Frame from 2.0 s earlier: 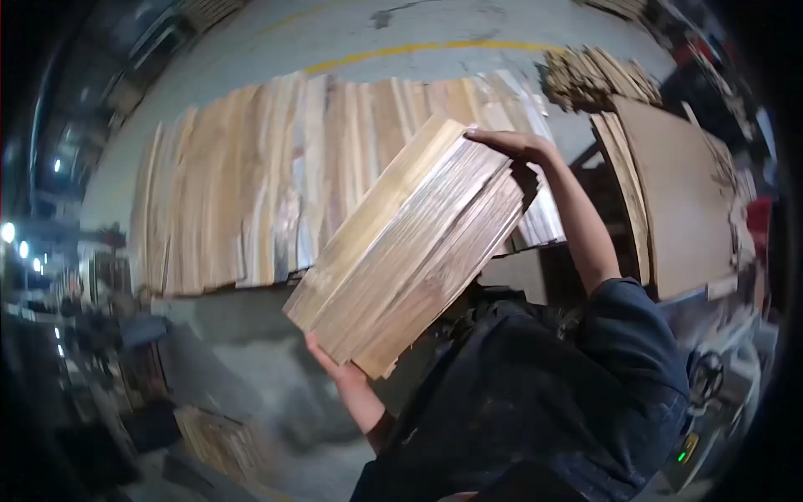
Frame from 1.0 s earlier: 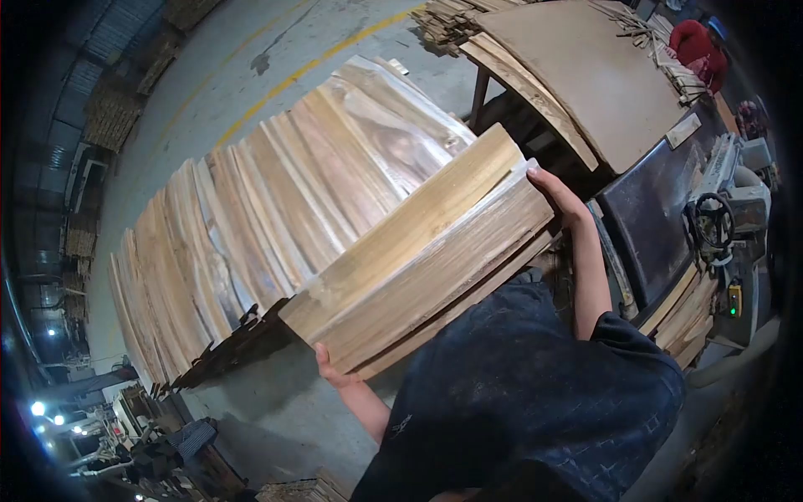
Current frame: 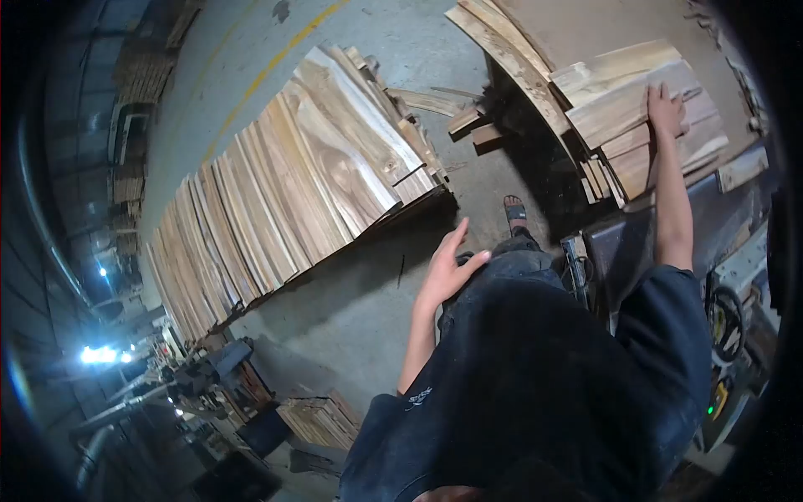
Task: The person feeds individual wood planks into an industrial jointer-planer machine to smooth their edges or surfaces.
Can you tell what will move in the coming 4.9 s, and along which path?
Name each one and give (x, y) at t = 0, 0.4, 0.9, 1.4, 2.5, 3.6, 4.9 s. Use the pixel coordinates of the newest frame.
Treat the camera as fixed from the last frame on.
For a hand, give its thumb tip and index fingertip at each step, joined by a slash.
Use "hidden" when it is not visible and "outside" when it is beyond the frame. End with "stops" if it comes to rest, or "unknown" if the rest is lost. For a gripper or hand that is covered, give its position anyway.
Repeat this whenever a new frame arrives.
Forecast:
wide bundle of wood planks: (220, 238) (220, 238) (220, 238) (220, 238) (220, 229) (245, 284) (251, 293)
left hand: (488, 258)/(465, 218) (427, 287)/(404, 271) (348, 347)/(342, 341) (253, 349)/(267, 337) (218, 328)/(227, 307) (235, 359)/(244, 348) (241, 360)/(245, 351)
right hand: (652, 87)/(670, 85) (587, 114)/(595, 101) (286, 168)/(288, 148) (184, 185)/(188, 172) (179, 174)/(187, 163) (196, 190)/(209, 175) (214, 228)/(231, 224)

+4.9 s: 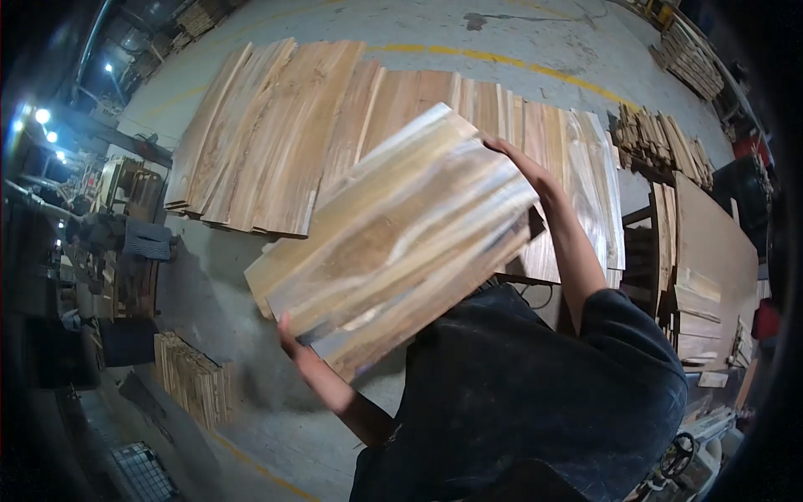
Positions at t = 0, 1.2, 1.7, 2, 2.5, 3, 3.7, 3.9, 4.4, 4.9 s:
wide bundle of wood planks: (395, 241) (432, 267) (439, 265) (492, 300) (552, 327) (644, 314) (682, 318) (685, 310) (693, 303) (695, 307)
pale wood plank: hidden hidden hidden hidden hidden hidden (681, 347) (687, 349) (699, 348) (699, 353)
left hand: (283, 315)/(285, 302) (309, 321)/(313, 305) (320, 323)/(329, 304) (331, 337)/(350, 315) (409, 293)/(423, 284) (573, 257)/(575, 241) (675, 287)/(666, 287) (685, 284)/(677, 284) (684, 305)/(673, 297) (676, 337)/(670, 338)
right hand: (488, 139)/(471, 152) (543, 198)/(522, 185) (557, 206)/(538, 191) (625, 306)/(608, 272) (650, 381)/(643, 352) (710, 353)/(698, 341) (723, 312)/(726, 312) (720, 301)/(724, 300) (722, 305)/(725, 301) (689, 350)/(679, 372)

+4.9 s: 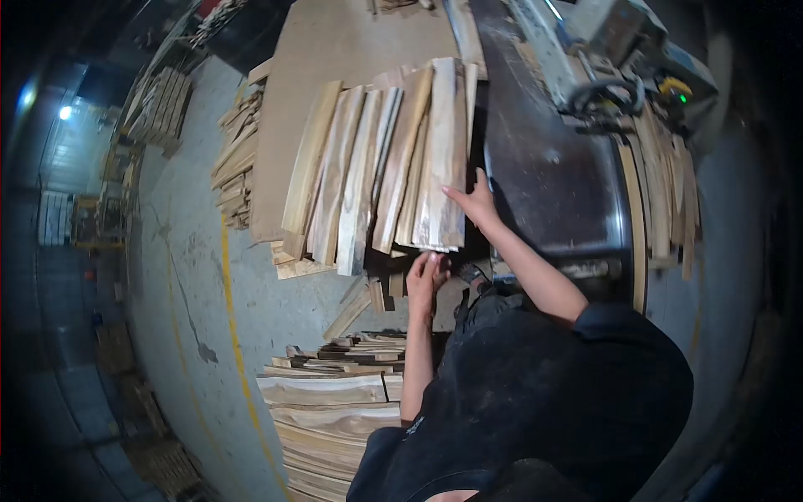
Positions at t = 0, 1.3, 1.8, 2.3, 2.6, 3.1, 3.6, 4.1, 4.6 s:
pale wood plank: (443, 157) (611, 234) (607, 183) (601, 158) (599, 149) hidden hidden hidden hidden
tan wood plank: hidden (445, 160) (445, 160) (445, 160) (441, 156) (586, 218) (604, 195) (603, 177) (595, 150)
left hand: (432, 257)/(436, 252) (612, 274)/(613, 256) (619, 189)/(615, 174) (581, 155)/(579, 134) (467, 202)/(436, 179) (590, 261)/(570, 231) (616, 223)/(600, 200) (553, 157)/(548, 136) (456, 197)/(443, 163)
right hand: (444, 189)/(479, 170) (602, 307)/(596, 319) (603, 232)/(593, 235) (605, 179)/(596, 194) (599, 156)/(589, 165) (592, 290)/(581, 281) (609, 256)/(597, 271) (605, 202)/(595, 213) (600, 160)/(585, 164)

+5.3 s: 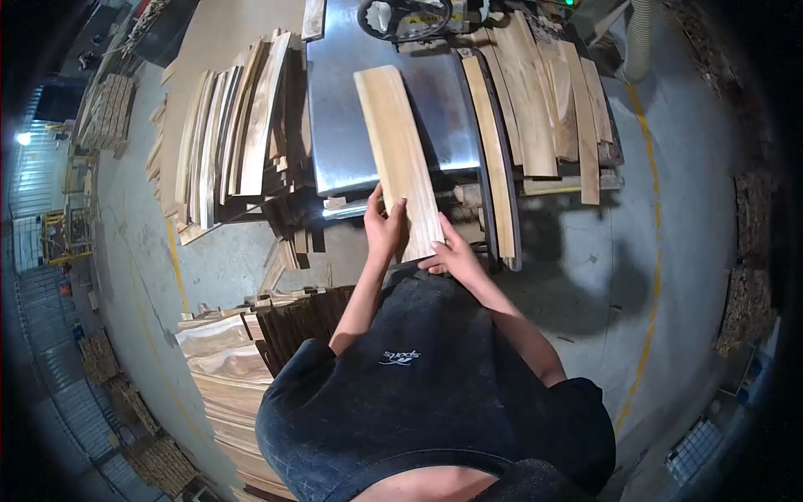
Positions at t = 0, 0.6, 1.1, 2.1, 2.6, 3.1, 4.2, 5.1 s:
wide pale wood plank: (399, 161) (447, 136) (446, 109) (437, 67) hidden hidden hidden hidden
wood plank with dark knot: (263, 113) (263, 113) (263, 113) (256, 108) (379, 136) (444, 128) (434, 71) hidden
narrow whitish wood plank: (314, 15) (314, 15) (314, 15) (314, 15) (314, 15) (314, 15) (313, 3) (328, 47)
left hand: (402, 201)/(383, 185) (454, 185)/(434, 161) (444, 140)/(421, 118) (263, 184)/(250, 157) (379, 207)/(358, 188) (443, 218)/(429, 175) (331, 43)/(322, 34) (362, 94)/(347, 84)
right hand: (430, 245)/(436, 218) (466, 222)/(460, 228) (460, 174)/(446, 192) (435, 74)/(428, 86) (415, 203)/(397, 216) (471, 199)/(453, 221) (449, 79)/(437, 95) (445, 159)/(438, 160)

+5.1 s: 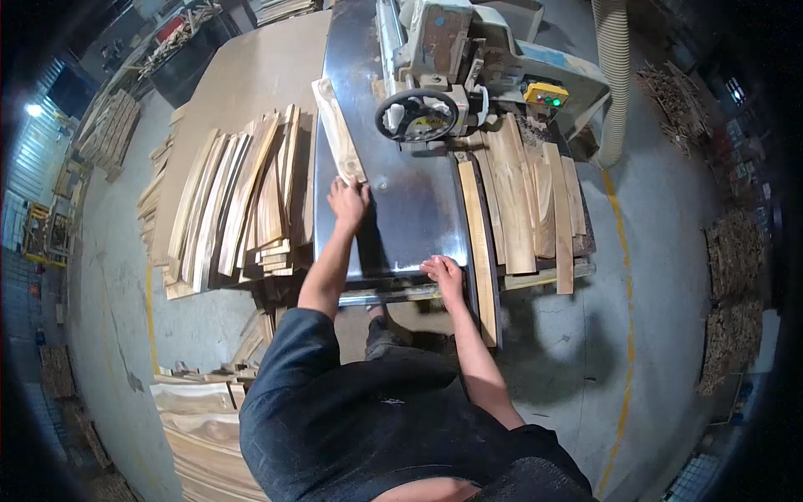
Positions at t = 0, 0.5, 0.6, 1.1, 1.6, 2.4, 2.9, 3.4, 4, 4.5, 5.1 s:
narrow whitish wood plank: (339, 136) (371, 244) (387, 236) (443, 205) (437, 187) (425, 160) hidden hidden hidden hidden hidden
narrow yellowish wood plank: hidden hidden hidden hidden hidden hidden hidden (323, 4) (323, 4) (331, 31) (343, 53)
left hand: (366, 189)/(353, 176) (397, 263)/(378, 250) (410, 260)/(393, 245) (453, 208)/(446, 192) (435, 161)/(425, 149) (397, 225)/(394, 213) (398, 224)/(396, 213) (399, 224)/(397, 213) (390, 202)/(375, 183) (370, 110)/(351, 75) (378, 157)/(369, 128)
right hand: (437, 258)/(430, 258) (417, 338)/(417, 322) (419, 341)/(419, 319) (434, 299)/(448, 267) (425, 234)/(439, 213) (421, 180)/(428, 169) (423, 240)/(416, 227) (424, 243)/(414, 231) (426, 241)/(417, 232) (426, 237)/(421, 231) (424, 234)/(422, 230)

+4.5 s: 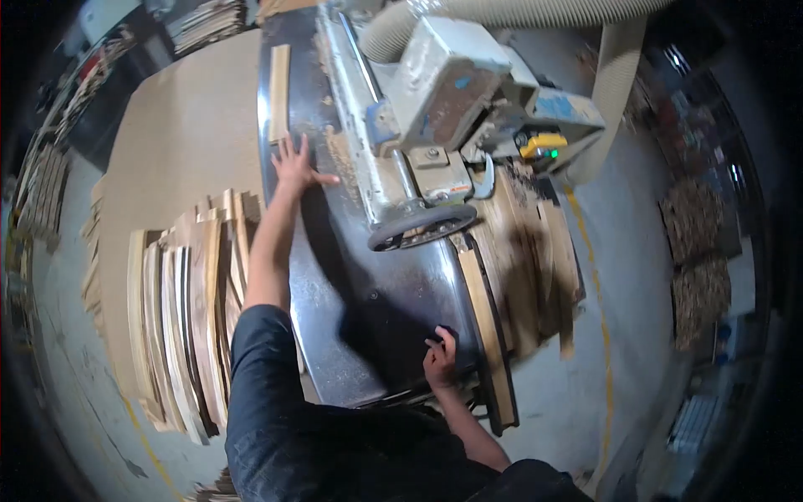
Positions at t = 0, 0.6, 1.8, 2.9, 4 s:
narrow yellowish wood plank: (279, 94) (344, 211) (514, 434) (415, 339) hidden
light brown wood plank: hidden hidden hidden (264, 127) (339, 163)
left hand: (335, 184)/(302, 135) (367, 270)/(345, 226) (464, 325)/(452, 302) (405, 343)/(394, 322) (364, 242)/(340, 217)
right hand: (434, 347)/(428, 342) (434, 347)/(431, 344) (450, 393)/(464, 369) (415, 286)/(420, 269) (429, 309)/(429, 304)

